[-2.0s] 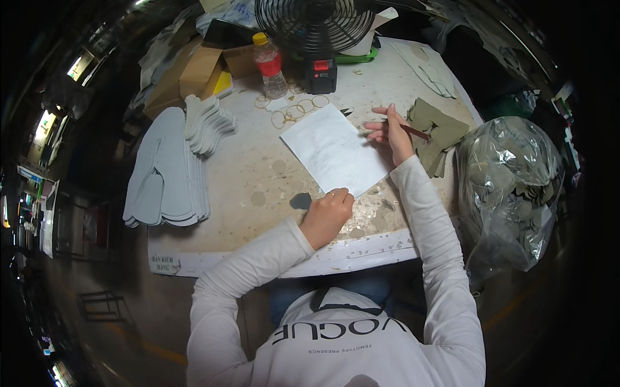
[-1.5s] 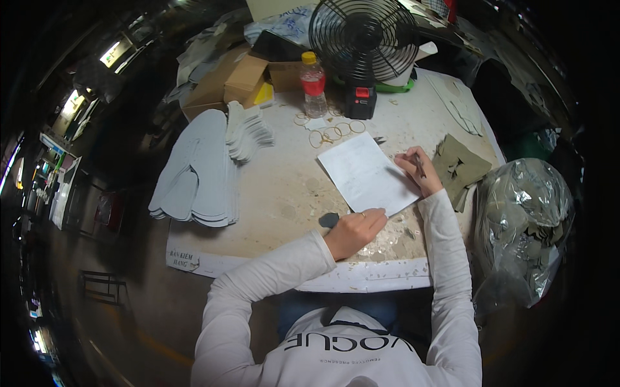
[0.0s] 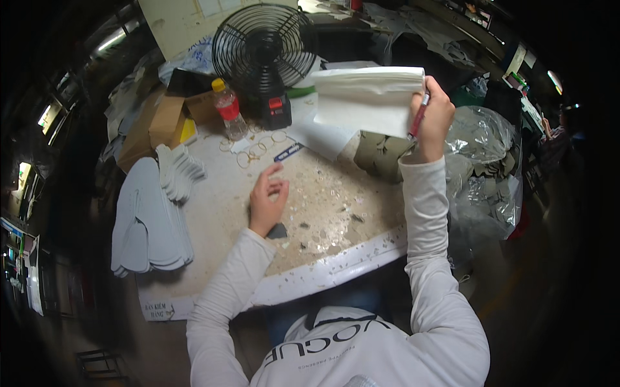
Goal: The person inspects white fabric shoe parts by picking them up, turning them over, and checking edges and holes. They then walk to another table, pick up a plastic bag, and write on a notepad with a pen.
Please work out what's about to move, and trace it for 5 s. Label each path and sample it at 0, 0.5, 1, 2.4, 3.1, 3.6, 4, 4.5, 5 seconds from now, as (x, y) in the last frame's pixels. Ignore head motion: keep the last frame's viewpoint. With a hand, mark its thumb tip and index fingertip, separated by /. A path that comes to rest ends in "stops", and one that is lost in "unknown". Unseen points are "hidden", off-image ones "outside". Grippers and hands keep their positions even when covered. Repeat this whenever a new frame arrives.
dark red pen: (418, 116) (344, 146) (331, 161) (302, 155) (325, 154) (325, 139) (321, 180) (331, 199) (327, 197)
white notepad: (368, 99) (310, 191) (291, 193) (282, 180) (291, 185) (296, 198) (292, 201) stops
left hand: (289, 186)/(280, 166) (283, 185)/(275, 170) (255, 176)/(253, 167) (242, 173)/(230, 163) (256, 182)/(237, 165) (295, 189)/(300, 171) (294, 192)/(299, 169) (271, 182)/(269, 167) (294, 195)/(279, 172)
right hand: (415, 85)/(413, 83) (321, 147)/(334, 155) (315, 156)/(316, 131) (302, 155)/(305, 150) (321, 160)/(314, 154) (324, 142)/(322, 148) (294, 189)/(291, 206) (297, 217)/(313, 216) (296, 215)/(312, 216)

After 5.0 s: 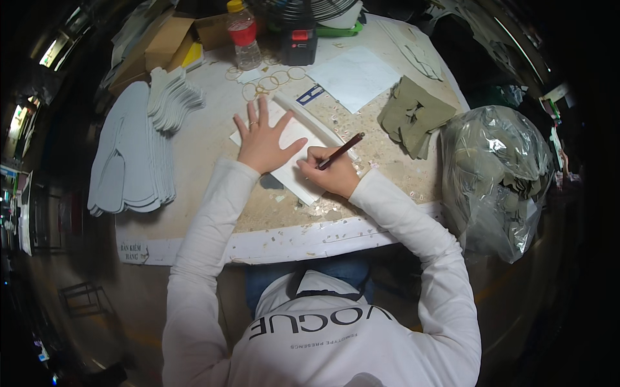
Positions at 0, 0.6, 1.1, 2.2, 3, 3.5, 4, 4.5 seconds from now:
dark red pen: (339, 153) (339, 151) (341, 152) (351, 143) (351, 143) (355, 138) (357, 137) (360, 135)
right hand: (299, 166)/(317, 171) (302, 163)/(322, 170) (305, 161)/(324, 170) (315, 152)/(332, 161) (318, 151)/(333, 160) (321, 148)/(337, 158) (326, 145)/(339, 154) (327, 144)/(339, 153)

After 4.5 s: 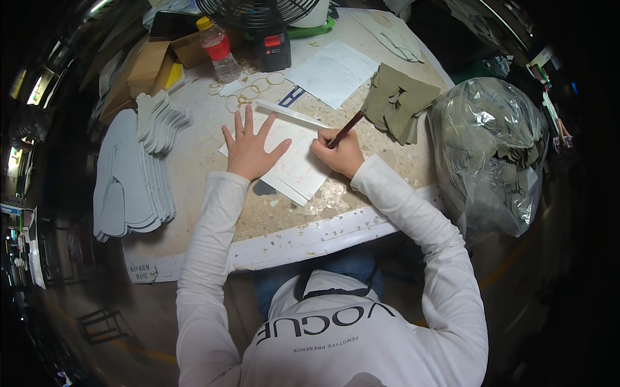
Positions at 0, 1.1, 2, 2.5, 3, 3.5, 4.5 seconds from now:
dark red pen: (346, 130) (338, 150) (338, 155) (342, 154) (355, 133) (353, 126) (356, 122)
right hand: (315, 143)/(327, 150) (305, 165)/(318, 171) (307, 173)/(322, 178) (310, 170)/(323, 176) (319, 140)/(332, 150) (316, 138)/(335, 145) (323, 135)/(336, 142)

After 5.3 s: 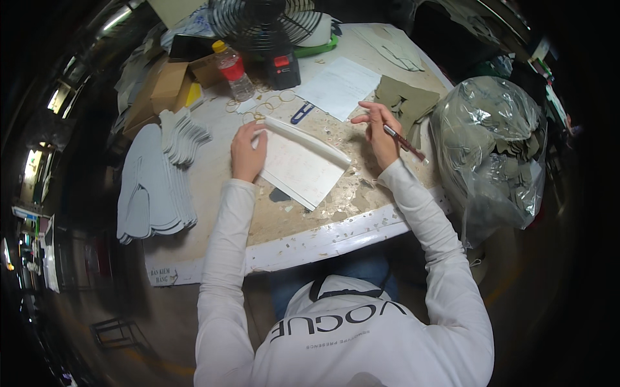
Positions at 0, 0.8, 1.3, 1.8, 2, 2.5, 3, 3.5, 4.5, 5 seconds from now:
dark red pen: (403, 142) (411, 139) (385, 16) (369, 1) outside outside hidden hidden hidden hidden
white notepad: (298, 163) (336, 115) (344, 4) (320, 25) stops
tied bundle of olive fabric pieces: hidden hidden hidden hidden hidden hidden hidden hidden (524, 136) (341, 165)
left hand: (267, 135)/(261, 126) (247, 129)/(249, 126) (255, 137)/(257, 136) (257, 137)/(260, 137) (256, 138)/(260, 138) (257, 137)/(259, 137) (251, 136)/(254, 136) (246, 134)/(250, 134) (252, 139)/(255, 137) (265, 130)/(300, 127)
right hand: (365, 110)/(357, 114) (382, 115)/(379, 105) (376, 13)/(375, 6) (336, 2)/outside outside outside outside (406, 99)/(407, 70) (541, 135)/(552, 120) (378, 143)/(366, 111)

